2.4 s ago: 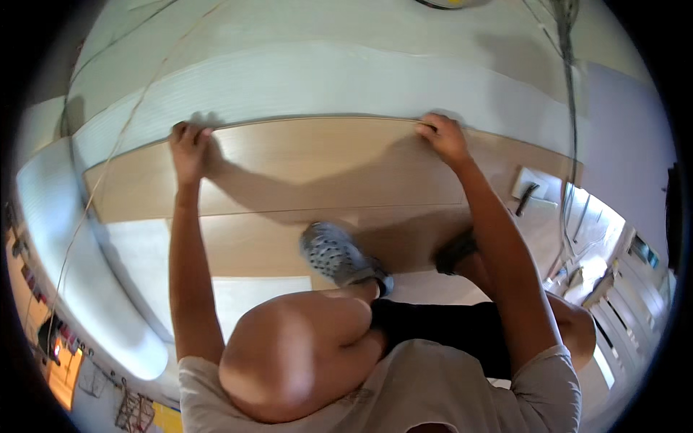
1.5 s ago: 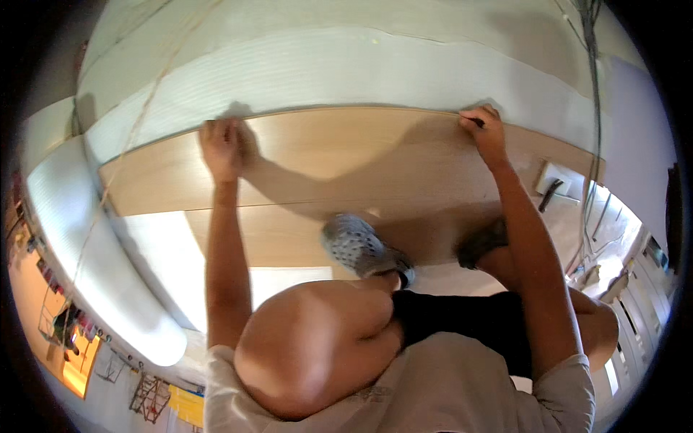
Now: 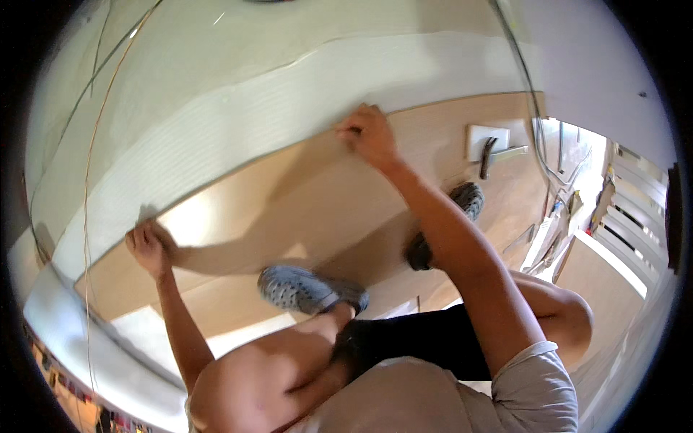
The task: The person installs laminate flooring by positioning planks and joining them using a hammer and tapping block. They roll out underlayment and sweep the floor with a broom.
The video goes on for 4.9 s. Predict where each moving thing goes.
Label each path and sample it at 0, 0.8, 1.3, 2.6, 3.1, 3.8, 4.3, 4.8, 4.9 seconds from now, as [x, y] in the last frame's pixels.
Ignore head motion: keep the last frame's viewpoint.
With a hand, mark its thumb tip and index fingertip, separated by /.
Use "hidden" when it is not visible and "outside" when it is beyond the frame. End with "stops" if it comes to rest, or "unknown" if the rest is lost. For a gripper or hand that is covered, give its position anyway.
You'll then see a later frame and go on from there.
light wood laminate plank: [265, 208] [260, 203] [156, 268] stops
claw hammer with yellowish handle: [500, 155] [500, 155] hidden [305, 157] [185, 175] [172, 174] [137, 81] [136, 96] [130, 77]
white tapping block: [487, 144] [487, 144] [499, 147] [198, 209] [151, 181] [145, 172] [164, 156] stops
left hand: [146, 226]/[145, 223] [151, 242]/[140, 231] [240, 391]/[239, 389] [132, 202]/[141, 203] [115, 206]/[130, 202] [138, 207]/[120, 189] [137, 210]/[112, 194] [141, 212]/[118, 195] [140, 211]/[118, 192]
right hand: [342, 134]/[341, 129] [529, 169]/[530, 146] [490, 166]/[491, 144] [321, 168]/[306, 154] [186, 195]/[171, 184] [170, 196]/[163, 182] [133, 101]/[120, 91] [123, 104]/[108, 99] [129, 92]/[121, 79]

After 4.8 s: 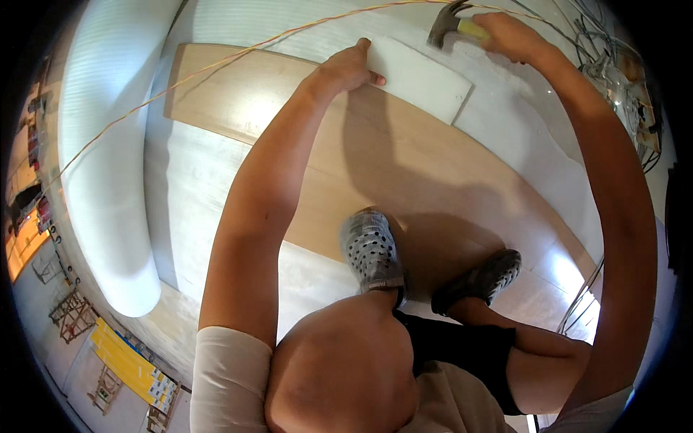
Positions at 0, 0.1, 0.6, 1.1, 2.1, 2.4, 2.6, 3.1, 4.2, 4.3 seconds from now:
claw hammer with yellowish handle: [469, 28] [478, 15] [465, 39] [431, 30] [559, 114] [547, 121] [554, 120] [557, 129] [455, 42] [456, 37]
white tapping block: [420, 80] [422, 79] [425, 81] [403, 80] [511, 148] [513, 147] [513, 150] [523, 160] [387, 72] [388, 72]
left hand: [382, 83]/[362, 44] [384, 82]/[364, 43] [384, 81]/[376, 58] [371, 76]/[358, 49] [477, 148]/[483, 99] [479, 152]/[484, 97] [479, 151]/[485, 102] [495, 154]/[518, 122] [338, 79]/[368, 34] [340, 77]/[371, 33]
right hand: [484, 29]/[474, 7] [493, 31]/[488, 13] [478, 51]/[467, 33] [474, 38]/[475, 36] [568, 129]/[565, 117] [556, 135]/[552, 123] [559, 137]/[557, 125] [567, 145]/[566, 133] [471, 49]/[467, 36] [473, 50]/[468, 36]

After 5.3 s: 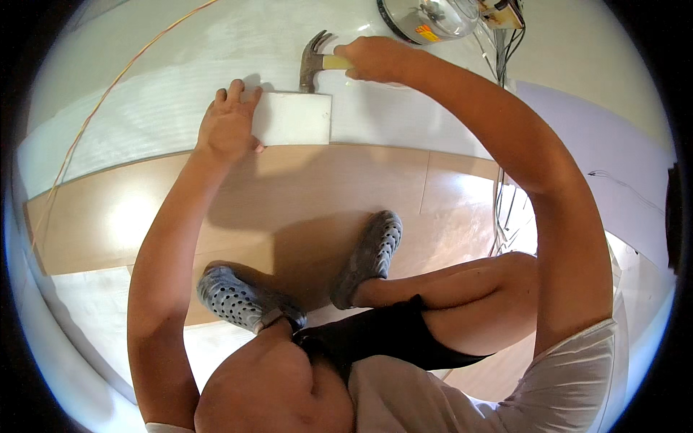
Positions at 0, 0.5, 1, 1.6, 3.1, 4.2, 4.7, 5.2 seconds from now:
claw hammer with yellowish handle: [336, 62] [410, 224] [397, 228] [394, 204] [159, 125] [145, 157] [160, 144] hidden
white tapping block: [292, 118] [299, 124] [209, 153] [132, 369] hidden hidden [29, 186] [31, 202]
left hand: [254, 151]/[258, 90] [254, 151]/[288, 97] [182, 199]/[196, 138] [164, 386]/[120, 374] unknown
right hand: [354, 76]/[350, 63] [410, 234]/[415, 226] [394, 236]/[400, 233] [390, 213]/[396, 207] [163, 139]/[168, 116] [145, 172]/[153, 151] [157, 162]/[166, 138] unknown

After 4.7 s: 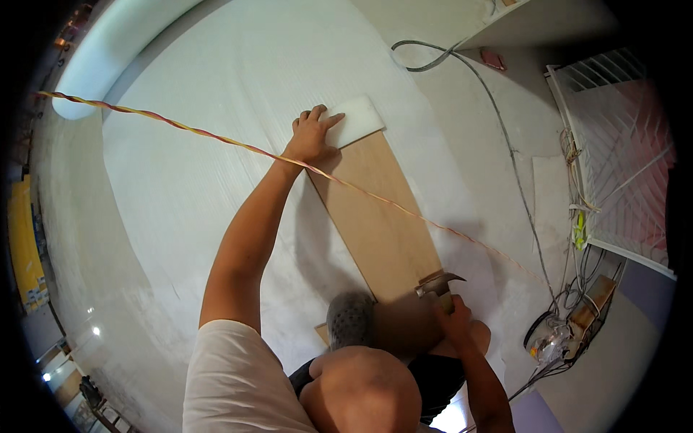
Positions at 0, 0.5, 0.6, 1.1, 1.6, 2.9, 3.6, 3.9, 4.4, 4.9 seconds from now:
claw hammer with yellowish handle: [445, 299] [453, 143] [415, 99] [325, 85] [309, 49] [403, 164] [492, 384] outside [431, 424] [408, 424]
white tapping block: [350, 121] [334, 130] [336, 131] [337, 136] [339, 132] [347, 151] [300, 111] [275, 163] [368, 288] [487, 374]
left hand: [333, 152]/[341, 116] [371, 162]/[351, 131] [378, 164]/[355, 138] [377, 167]/[355, 142] [376, 166]/[356, 141] [362, 167]/[354, 155] [296, 110]/[293, 84] [281, 184]/[283, 153] [344, 301]/[387, 279] [478, 379]/[493, 370]
right hand: [436, 304]/[447, 298] [456, 156]/[459, 142] [423, 111]/[424, 98] [330, 72]/[327, 70] [323, 58]/[319, 55] [397, 178]/[407, 171] [487, 390]/[493, 387] outside [429, 422]/[429, 426] [408, 421]/[407, 425]

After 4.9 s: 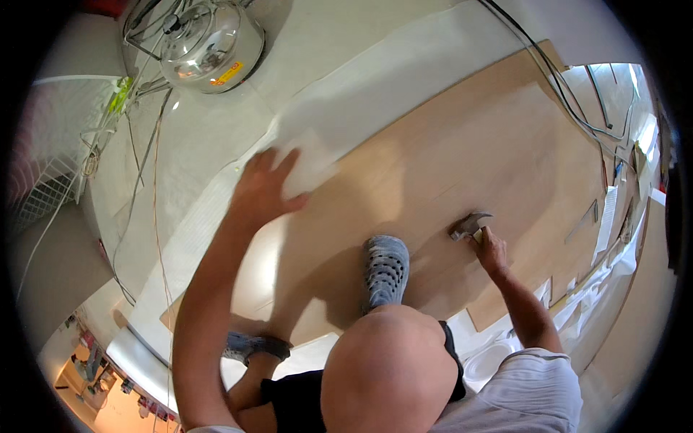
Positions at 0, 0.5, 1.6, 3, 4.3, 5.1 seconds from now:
claw hammer with yellowish handle: [478, 234] [474, 242] [454, 45] [514, 210] [493, 224] [515, 221]
white tapping block: [300, 168] [405, 90] [406, 89] [413, 92] [408, 81] [408, 81]
left hand: [302, 196]/[296, 151] [419, 110]/[410, 78] [447, 130]/[428, 100] [423, 139]/[417, 110] [522, 141]/[534, 128] [516, 152]/[532, 139]
right hand: [468, 238]/[481, 234] [465, 242]/[478, 237] [452, 51]/[453, 39] [516, 208]/[525, 214] [502, 212]/[520, 207] [524, 210]/[537, 201]

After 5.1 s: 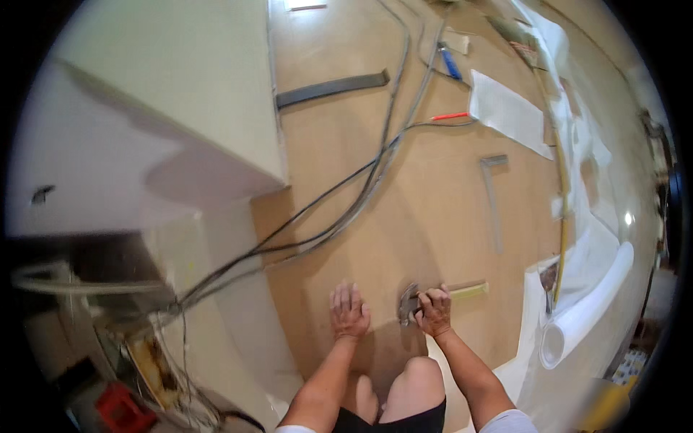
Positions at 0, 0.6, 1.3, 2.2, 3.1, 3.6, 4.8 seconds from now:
claw hammer with yellowish handle: [435, 298] [436, 299] [432, 303] [430, 306] stops
left hand: [363, 308]/[355, 288] [368, 310]/[360, 290] [341, 309]/[335, 290] [343, 311]/[335, 292] [316, 397]/[322, 397] [317, 416]/[315, 412] [314, 420]/[318, 418]
right hand: [422, 310]/[421, 294] [422, 315]/[422, 301] [400, 313]/[401, 300] [398, 312]/[400, 300] [411, 300]/[410, 289] [475, 371]/[474, 372] [463, 392]/[461, 391]

